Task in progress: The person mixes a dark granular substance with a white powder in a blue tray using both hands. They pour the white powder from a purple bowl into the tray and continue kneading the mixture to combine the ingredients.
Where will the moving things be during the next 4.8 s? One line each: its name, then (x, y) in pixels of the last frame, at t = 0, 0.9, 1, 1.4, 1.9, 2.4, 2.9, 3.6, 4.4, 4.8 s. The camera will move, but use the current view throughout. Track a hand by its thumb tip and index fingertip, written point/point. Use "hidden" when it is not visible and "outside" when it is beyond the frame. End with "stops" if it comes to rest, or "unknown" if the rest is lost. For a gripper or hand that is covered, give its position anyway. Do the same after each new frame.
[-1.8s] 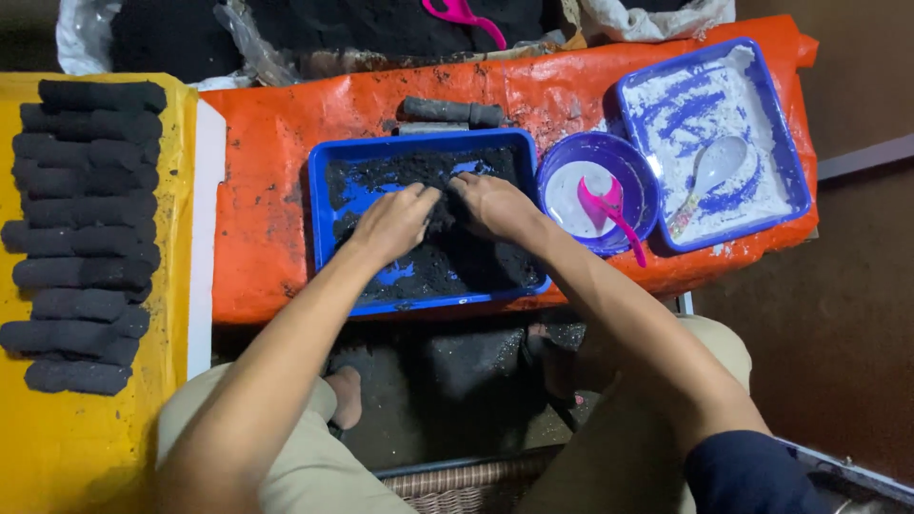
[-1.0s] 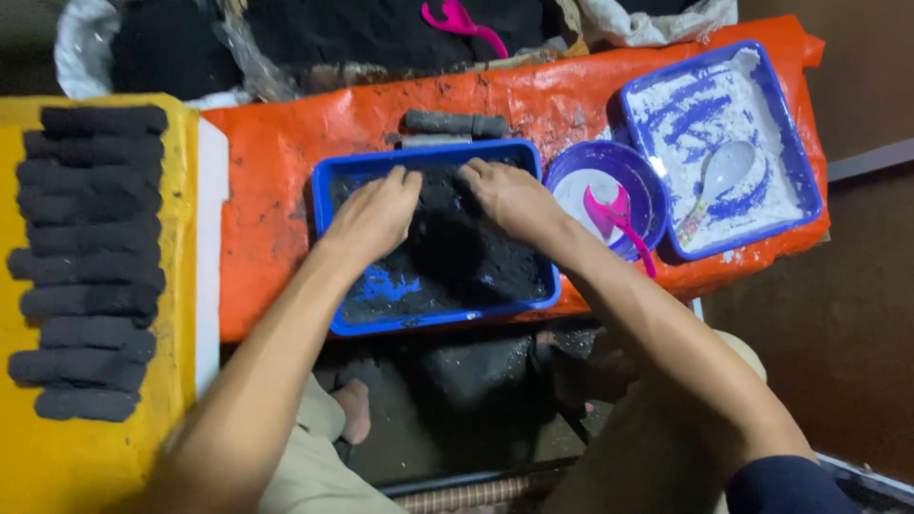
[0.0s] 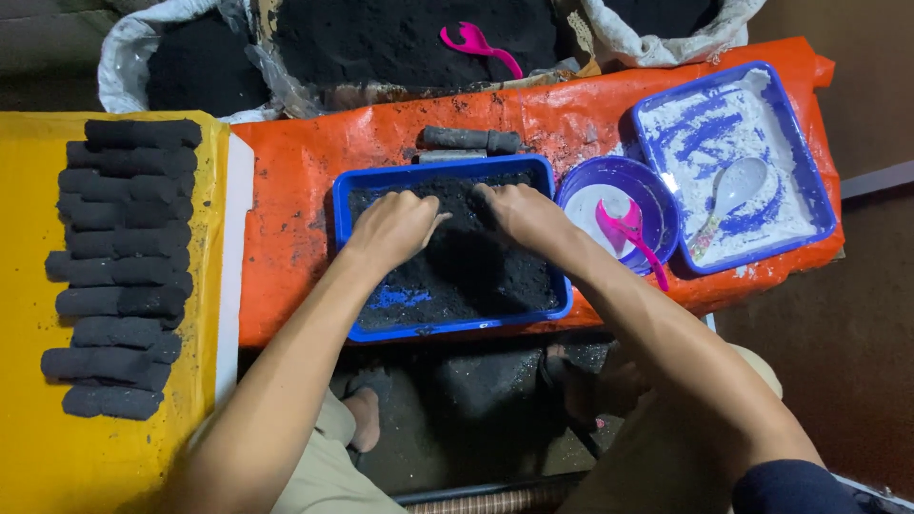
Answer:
left hand: (435, 219)/(423, 215) (435, 215)/(435, 214) (445, 213)/(433, 225) (412, 226)/(430, 199) (448, 304)/(422, 214) (451, 285)/(452, 234) (448, 255)/(418, 197) (453, 225)/(443, 221) (444, 206)/(442, 203) (442, 198)/(430, 205)
right hand: (494, 227)/(477, 188) (494, 221)/(481, 188) (490, 217)/(490, 201) (495, 224)/(471, 189) (484, 261)/(470, 197) (470, 273)/(456, 226) (484, 265)/(483, 193) (445, 264)/(446, 224) (479, 235)/(468, 207) (476, 224)/(477, 205)

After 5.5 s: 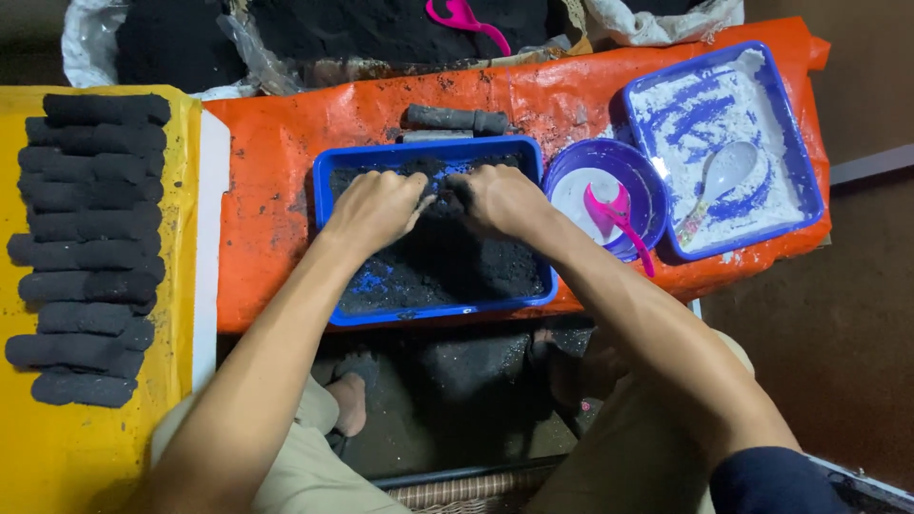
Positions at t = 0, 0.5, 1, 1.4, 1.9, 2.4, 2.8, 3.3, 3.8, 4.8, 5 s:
left hand: (415, 199)/(415, 192) (418, 195)/(429, 173) (415, 199)/(409, 204) (386, 207)/(399, 196) (420, 205)/(413, 204) (427, 192)/(399, 205) (392, 214)/(399, 196) (394, 235)/(393, 236) (404, 233)/(399, 238) (428, 247)/(428, 236) (429, 251)/(409, 213)
right hand: (463, 211)/(457, 194) (477, 208)/(454, 171) (458, 205)/(463, 198) (473, 205)/(452, 171) (460, 206)/(453, 181) (463, 200)/(471, 198) (475, 186)/(464, 163) (475, 201)/(472, 197) (483, 218)/(493, 206) (470, 244)/(468, 238) (475, 277)/(482, 205)

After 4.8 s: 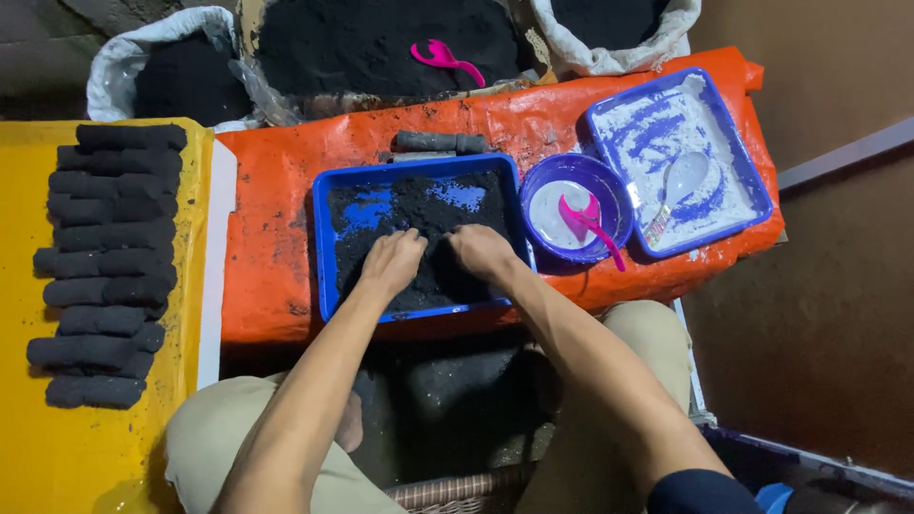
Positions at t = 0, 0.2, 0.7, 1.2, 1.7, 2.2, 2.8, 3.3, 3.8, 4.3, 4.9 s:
left hand: (418, 254)/(419, 244) (418, 252)/(400, 219) (452, 246)/(430, 218) (423, 223)/(413, 235) (393, 218)/(400, 201) (400, 197)/(397, 193) (401, 187)/(391, 188) (392, 187)/(396, 180) (403, 190)/(404, 186) (409, 186)/(398, 190) (429, 231)/(411, 189)
right hand: (456, 250)/(455, 246) (461, 277)/(466, 212) (431, 282)/(429, 211) (437, 261)/(423, 229) (456, 214)/(440, 187) (434, 196)/(420, 168) (439, 194)/(436, 183) (443, 186)/(438, 171) (435, 195)/(430, 173) (433, 183)/(436, 184) (438, 244)/(428, 188)

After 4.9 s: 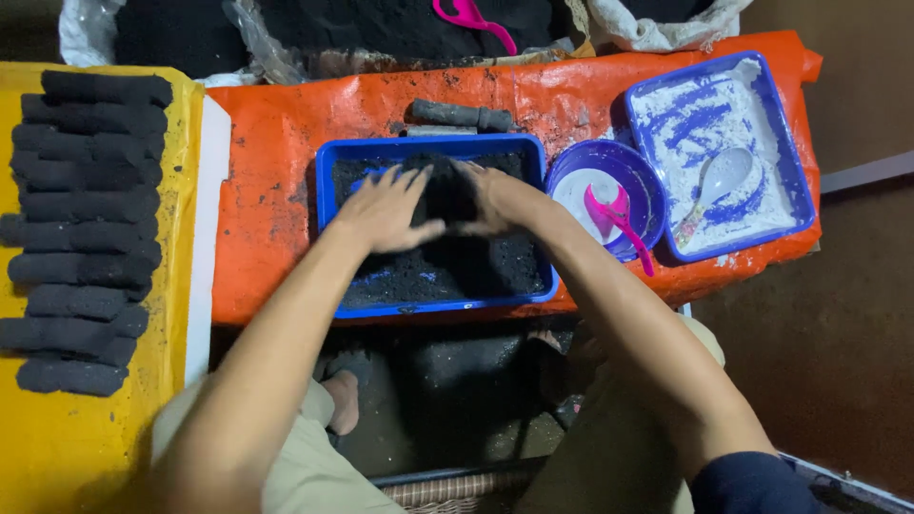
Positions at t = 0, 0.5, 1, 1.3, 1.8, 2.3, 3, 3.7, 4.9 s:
left hand: (449, 222)/(429, 170) (465, 246)/(433, 184) (445, 211)/(425, 216) (451, 202)/(448, 192) (419, 174)/(414, 166) (412, 167)/(426, 143) (431, 176)/(430, 170) (443, 173)/(441, 155) (430, 173)/(422, 174)
right hand: (458, 236)/(449, 170) (436, 268)/(438, 182) (452, 246)/(445, 221) (478, 219)/(460, 180) (477, 196)/(466, 154) (465, 188)/(458, 154) (464, 194)/(457, 163) (465, 181)/(462, 164) (476, 175)/(466, 163)

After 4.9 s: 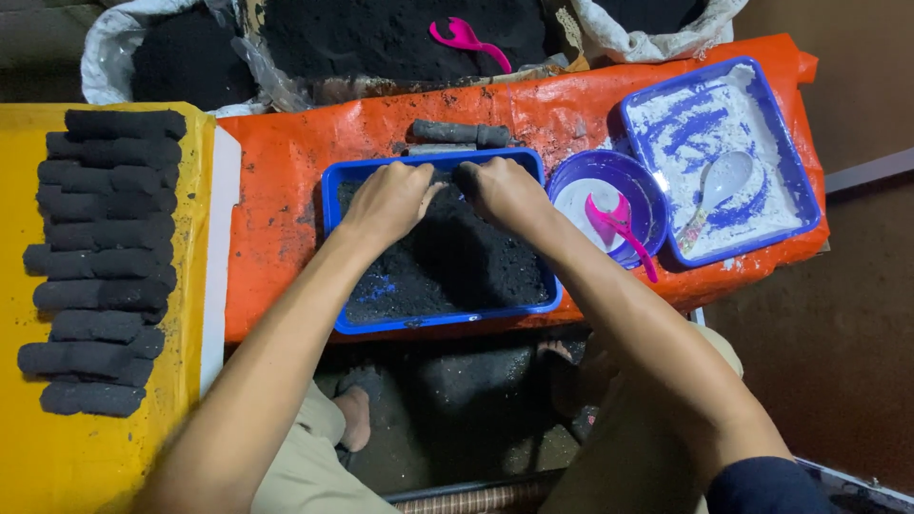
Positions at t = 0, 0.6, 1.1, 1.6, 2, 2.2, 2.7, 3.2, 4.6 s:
left hand: (429, 190)/(421, 191) (441, 214)/(434, 191) (443, 234)/(416, 190) (441, 227)/(432, 229) (439, 207)/(436, 196) (412, 206)/(418, 193) (415, 185)/(415, 167) (424, 190)/(419, 193) (436, 199)/(425, 199)
right hand: (474, 190)/(464, 179) (475, 254)/(490, 182) (451, 277)/(453, 191) (451, 261)/(442, 227) (474, 234)/(454, 192) (474, 221)/(455, 180) (467, 225)/(455, 170) (464, 196)/(458, 184) (474, 195)/(468, 185)

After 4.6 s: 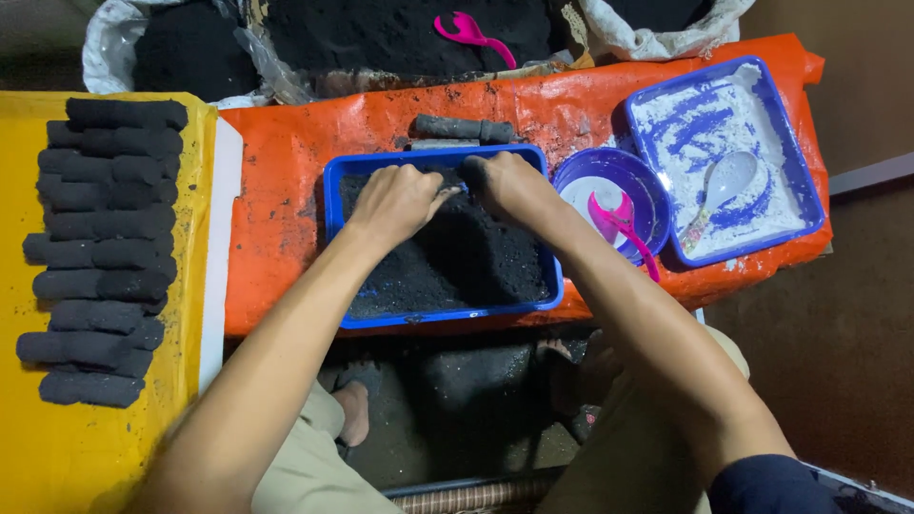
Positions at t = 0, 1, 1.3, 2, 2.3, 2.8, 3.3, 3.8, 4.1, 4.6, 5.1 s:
left hand: (440, 193)/(428, 193) (418, 279)/(402, 211) (430, 262)/(422, 197) (381, 296)/(366, 247) (379, 290)/(376, 266) (425, 278)/(408, 247) (430, 267)/(378, 234) (454, 260)/(422, 235) (431, 236)/(386, 216) (447, 219)/(430, 208) (444, 184)/(435, 195)
right hand: (478, 190)/(472, 179) (503, 294)/(487, 206) (473, 269)/(460, 196) (506, 263)/(507, 269) (488, 295)/(486, 284) (468, 290)/(478, 211) (472, 294)/(464, 214) (465, 289)/(461, 204) (459, 293)/(465, 198) (444, 268)/(440, 217) (460, 230)/(449, 197)

